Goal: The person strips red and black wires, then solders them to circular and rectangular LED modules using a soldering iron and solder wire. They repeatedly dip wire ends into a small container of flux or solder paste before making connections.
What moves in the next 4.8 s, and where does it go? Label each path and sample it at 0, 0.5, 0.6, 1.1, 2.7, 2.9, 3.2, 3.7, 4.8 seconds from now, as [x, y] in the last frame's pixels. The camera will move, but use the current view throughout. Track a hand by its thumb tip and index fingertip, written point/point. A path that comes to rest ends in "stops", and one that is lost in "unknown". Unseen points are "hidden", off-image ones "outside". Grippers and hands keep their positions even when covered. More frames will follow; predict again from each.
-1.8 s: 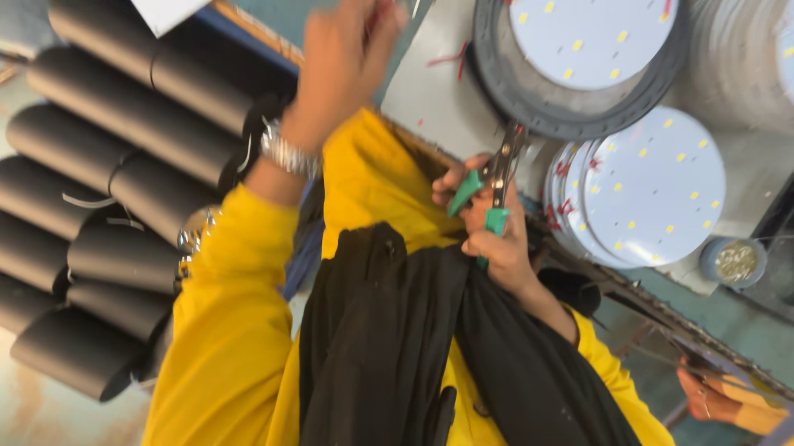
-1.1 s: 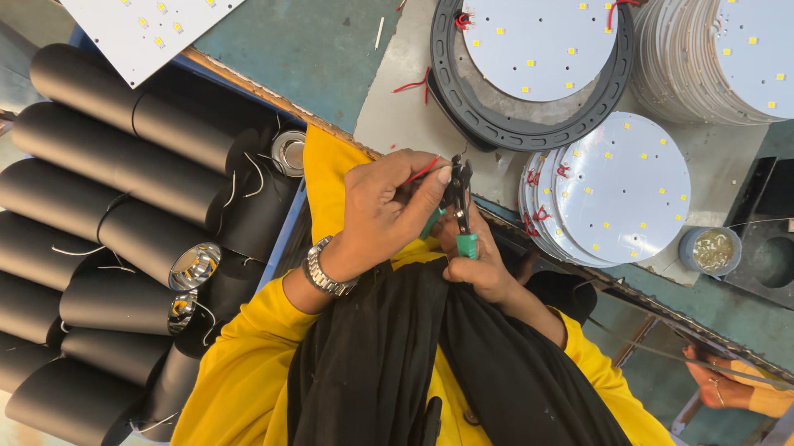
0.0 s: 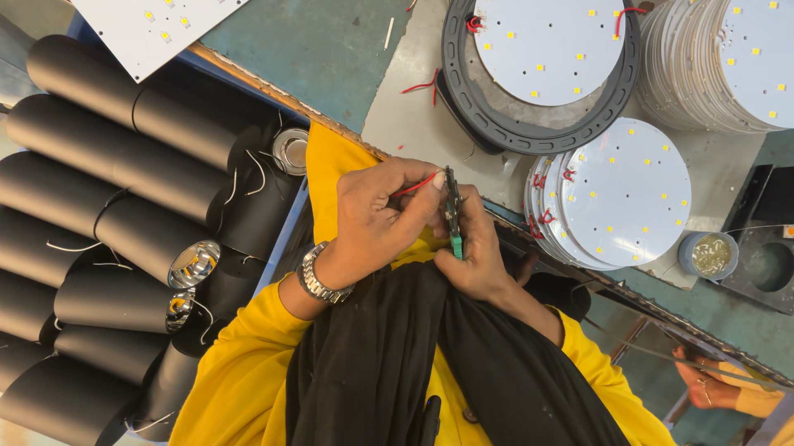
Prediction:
green-handled wire stripper: [453, 211] [439, 215] [418, 244] [523, 209] hidden hidden hidden hidden hidden
short red and black wires: [418, 186] [391, 178] [347, 219] [312, 185] [493, 212] [480, 196] [495, 198] [637, 270] [594, 231]
small blue flux cup: [708, 255] [708, 255] [708, 255] [708, 255] [708, 255] [708, 255] [694, 261] [665, 284] [657, 260]
left hand: [437, 182]/[437, 180] [409, 180]/[400, 184] [373, 216]/[362, 213] [321, 186]/[317, 191] [505, 215]/[494, 212] [486, 204]/[479, 204] [505, 206]/[505, 205] [641, 272]/[645, 269] [592, 246]/[591, 238]
right hand: [441, 251]/[437, 203] [429, 255]/[428, 208] [420, 279]/[416, 228] [480, 250]/[503, 179] unknown

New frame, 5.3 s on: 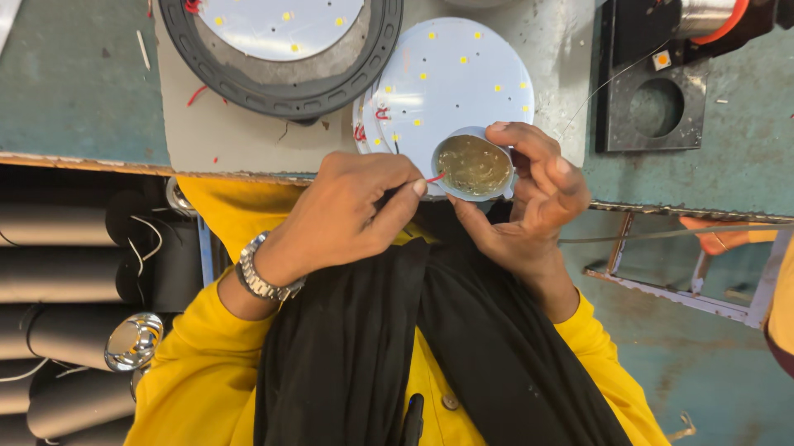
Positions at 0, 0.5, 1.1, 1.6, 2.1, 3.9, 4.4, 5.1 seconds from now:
short red and black wires: [429, 181] [431, 186] [438, 186] [331, 132] [308, 167] [256, 97] [278, 71] [188, 186]
small blue flux cup: [473, 165] [462, 176] [466, 174] [564, 132] [542, 135] stops
stack of round LED boards with red leads: [449, 93] [449, 93] [449, 93] [449, 93] [447, 105] hidden outside [262, 17]
left hand: [417, 188]/[412, 192] [423, 191]/[414, 189] [426, 198]/[414, 192] [324, 143]/[326, 141] [328, 195]/[317, 167] [279, 121]/[265, 96] [305, 105]/[285, 82] unknown
right hand: [452, 193]/[550, 160] [444, 196]/[533, 179] [449, 198]/[540, 172] [541, 151]/[639, 121] [484, 58]/[502, 10] unknown

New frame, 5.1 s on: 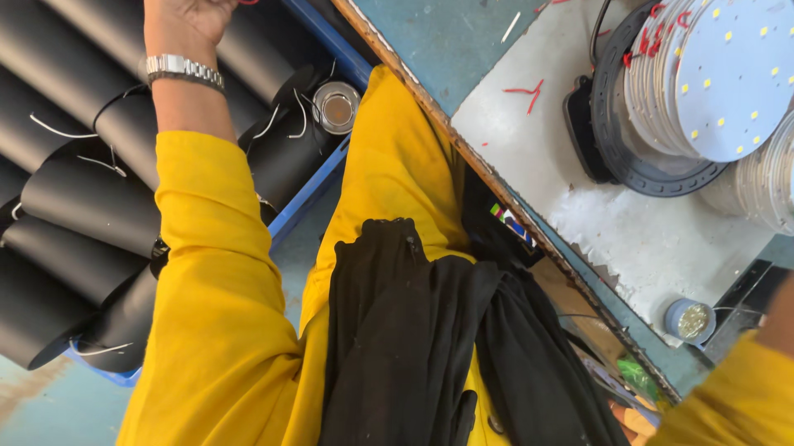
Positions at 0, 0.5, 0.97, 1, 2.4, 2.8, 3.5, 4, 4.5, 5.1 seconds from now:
short red and black wires: [412, 142] [311, 146] [285, 193] [300, 193] [531, 225] [564, 193] [587, 238] [562, 234] [565, 225] [557, 226]
rectangular white LED board: hidden [354, 98] [582, 250] [619, 274] [564, 292] [562, 290] [547, 317] [585, 334] [590, 327] [603, 331]

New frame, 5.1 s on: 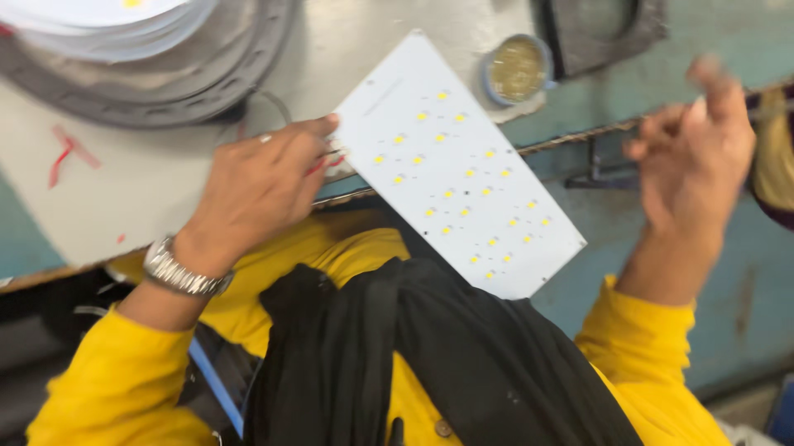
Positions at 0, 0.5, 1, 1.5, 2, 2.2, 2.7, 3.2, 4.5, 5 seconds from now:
short red and black wires: [310, 149] [310, 163] [317, 161] [316, 164] [316, 166] [316, 165] [318, 162] [318, 163] [303, 98] [307, 93]
rectangular white LED board: [457, 176] [457, 177] [458, 173] [454, 172] [448, 170] [446, 169] stops
blue-handled soldering iron: hidden hidden outside [706, 107] [705, 81] [700, 66] [674, 143] [653, 169] [512, 78] [488, 78]
left hand: [322, 162]/[316, 148] [318, 166]/[313, 153] [319, 164]/[318, 144] [322, 162]/[316, 144] [322, 162]/[312, 148] [324, 161]/[315, 143] [323, 158]/[305, 154] [324, 158]/[301, 160] [343, 146]/[329, 124] [345, 144]/[324, 137]
right hand: [698, 115]/[694, 98] outside outside [694, 84]/[705, 87] [678, 60]/[690, 69] [664, 50]/[677, 62] [632, 130]/[686, 109] [613, 155]/[639, 139] [479, 81]/[501, 62] [447, 86]/[465, 74]

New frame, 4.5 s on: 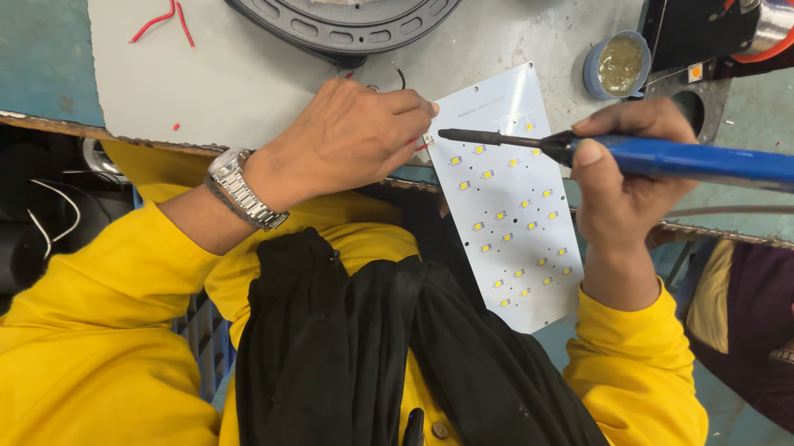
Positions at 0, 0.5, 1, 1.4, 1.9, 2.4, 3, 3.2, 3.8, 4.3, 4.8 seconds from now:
short red and black wires: [403, 87] [410, 84] [413, 82] [412, 82] [416, 119] [411, 132] [428, 188] [360, 127] [389, 84] [390, 77] [397, 73]
blue-handled soldering iron: [608, 152] [582, 143] [593, 143] [639, 140] [494, 159] [497, 156] [501, 152] [504, 151] [509, 148] [640, 170] [586, 147]
left hand: [418, 145]/[415, 120] [422, 144]/[407, 129] [420, 143]/[408, 128] [418, 141]/[407, 127] [409, 157]/[408, 137] [408, 167]/[403, 151] [415, 197]/[401, 175] [396, 186]/[399, 171] [411, 146]/[407, 136] [411, 146]/[421, 119] [417, 151]/[412, 125]
right hand: [584, 143]/[599, 135] [547, 134]/[558, 131] [563, 133]/[576, 126] [605, 142]/[627, 98] [444, 183]/[478, 152] [447, 176]/[481, 146] [450, 174]/[484, 139] [452, 172]/[488, 137] [458, 168]/[495, 133] [645, 192]/[659, 139] [570, 136]/[575, 133]

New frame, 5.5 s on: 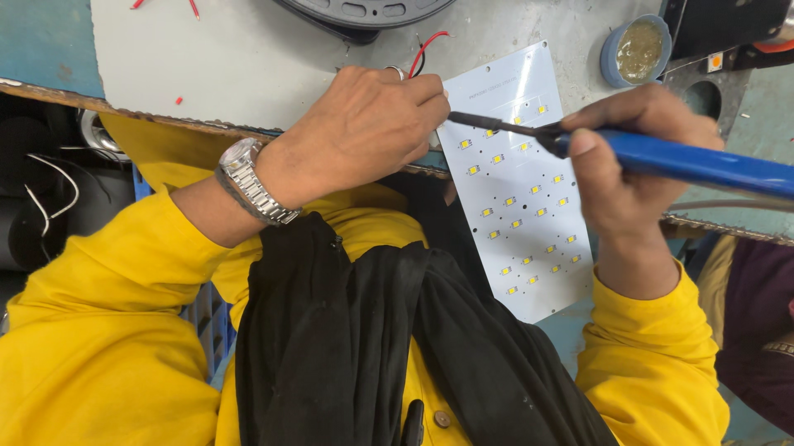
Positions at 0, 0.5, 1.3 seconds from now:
short red and black wires: [421, 53] [420, 53] [359, 64]
left hand: [423, 123]/[416, 118] [425, 132]/[418, 117] [396, 128]/[395, 125]

